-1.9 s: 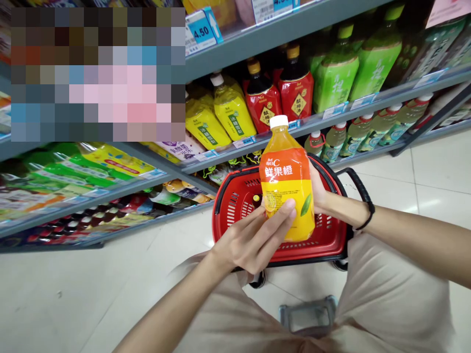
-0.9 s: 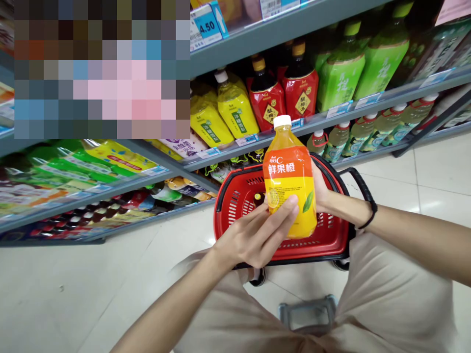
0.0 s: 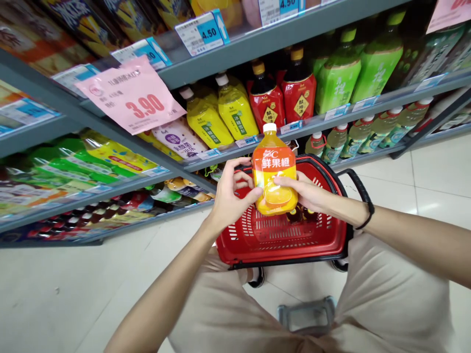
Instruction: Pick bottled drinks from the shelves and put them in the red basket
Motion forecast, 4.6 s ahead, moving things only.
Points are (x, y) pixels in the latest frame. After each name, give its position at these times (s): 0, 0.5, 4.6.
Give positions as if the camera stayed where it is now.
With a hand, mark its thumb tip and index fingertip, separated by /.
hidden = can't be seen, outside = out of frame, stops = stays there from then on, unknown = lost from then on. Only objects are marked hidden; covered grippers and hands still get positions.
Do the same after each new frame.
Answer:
orange juice bottle with white cap: (274, 174) (260, 190) (277, 218)
left hand: (263, 191)/(250, 161) (262, 196)/(253, 170) (205, 186)/(208, 188)
right hand: (272, 180)/(266, 175) (259, 208)/(265, 180) (282, 243)/(283, 237)

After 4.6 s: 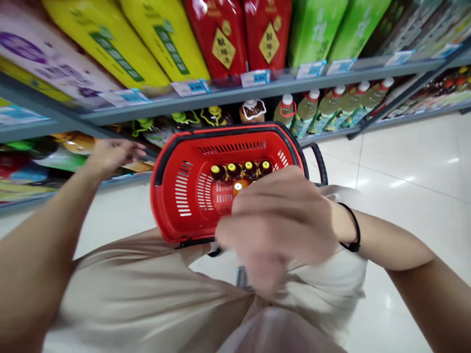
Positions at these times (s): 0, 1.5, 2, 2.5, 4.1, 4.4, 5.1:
peach drink bottle with pink label: hidden hidden hidden hidden (283, 128) (259, 149) (228, 143)
right hand: (206, 230)/(219, 217) (187, 225)/(175, 217) (195, 155)/(185, 157) unknown

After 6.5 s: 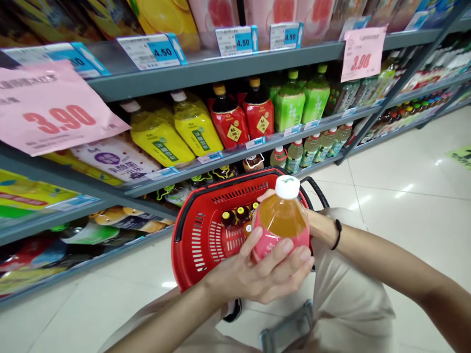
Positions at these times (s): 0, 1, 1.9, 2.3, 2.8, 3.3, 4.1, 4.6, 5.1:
peach drink bottle with pink label: (282, 227) (286, 240) (285, 238) (285, 238) (285, 237) (285, 237) (284, 237) (277, 230) (279, 230)
right hand: (252, 194)/(255, 216) (253, 206)/(257, 224) (254, 205)/(257, 219) (254, 204)/(256, 218) (252, 191)/(256, 208) (252, 187)/(257, 206) (252, 201)/(255, 212) unknown

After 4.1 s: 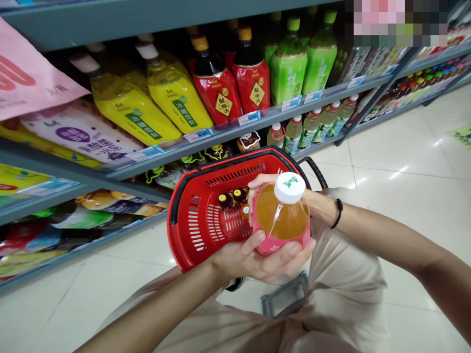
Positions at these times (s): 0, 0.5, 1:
peach drink bottle with pink label: (281, 218) (274, 210) (276, 211)

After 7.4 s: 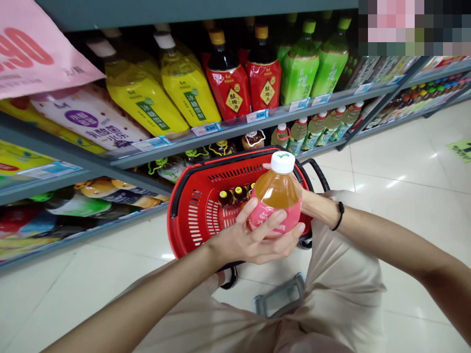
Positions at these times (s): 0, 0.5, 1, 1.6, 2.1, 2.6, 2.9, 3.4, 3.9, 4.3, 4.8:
peach drink bottle with pink label: (275, 199) (258, 187) (251, 184) (239, 183) (236, 177) (233, 192) (232, 195) stops
left hand: (283, 238)/(296, 236) (262, 227)/(258, 171) (245, 186)/(244, 152) (231, 164)/(231, 165) (223, 154)/(232, 159) (216, 159)/(237, 166) (214, 163)/(236, 169) (217, 164)/(235, 170) (215, 164)/(231, 170) (216, 165)/(232, 172) (217, 164)/(236, 172)

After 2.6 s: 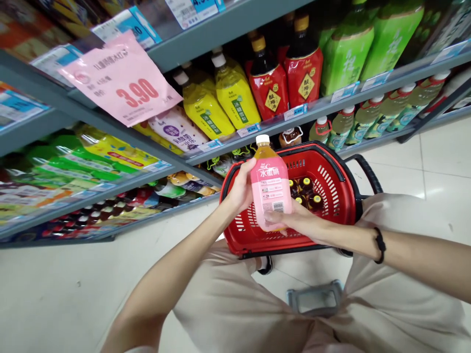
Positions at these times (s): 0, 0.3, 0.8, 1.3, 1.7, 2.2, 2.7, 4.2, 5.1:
peach drink bottle with pink label: (270, 187) (268, 191) (269, 191) (269, 192) (269, 192) (269, 192) (269, 192) (262, 203) hidden
left hand: (256, 158)/(274, 163) (254, 161)/(273, 166) (256, 162)/(272, 167) (255, 162)/(268, 167) (255, 162)/(269, 169) (257, 162)/(272, 169) (257, 161)/(273, 168) (258, 183)/(240, 194) unknown
right hand: (259, 218)/(263, 210) (257, 222)/(263, 214) (259, 220)/(261, 213) (260, 220)/(262, 218) (258, 221)/(261, 218) (259, 220)/(258, 215) (256, 224)/(259, 214) (300, 201)/(295, 209) (328, 179)/(328, 190)

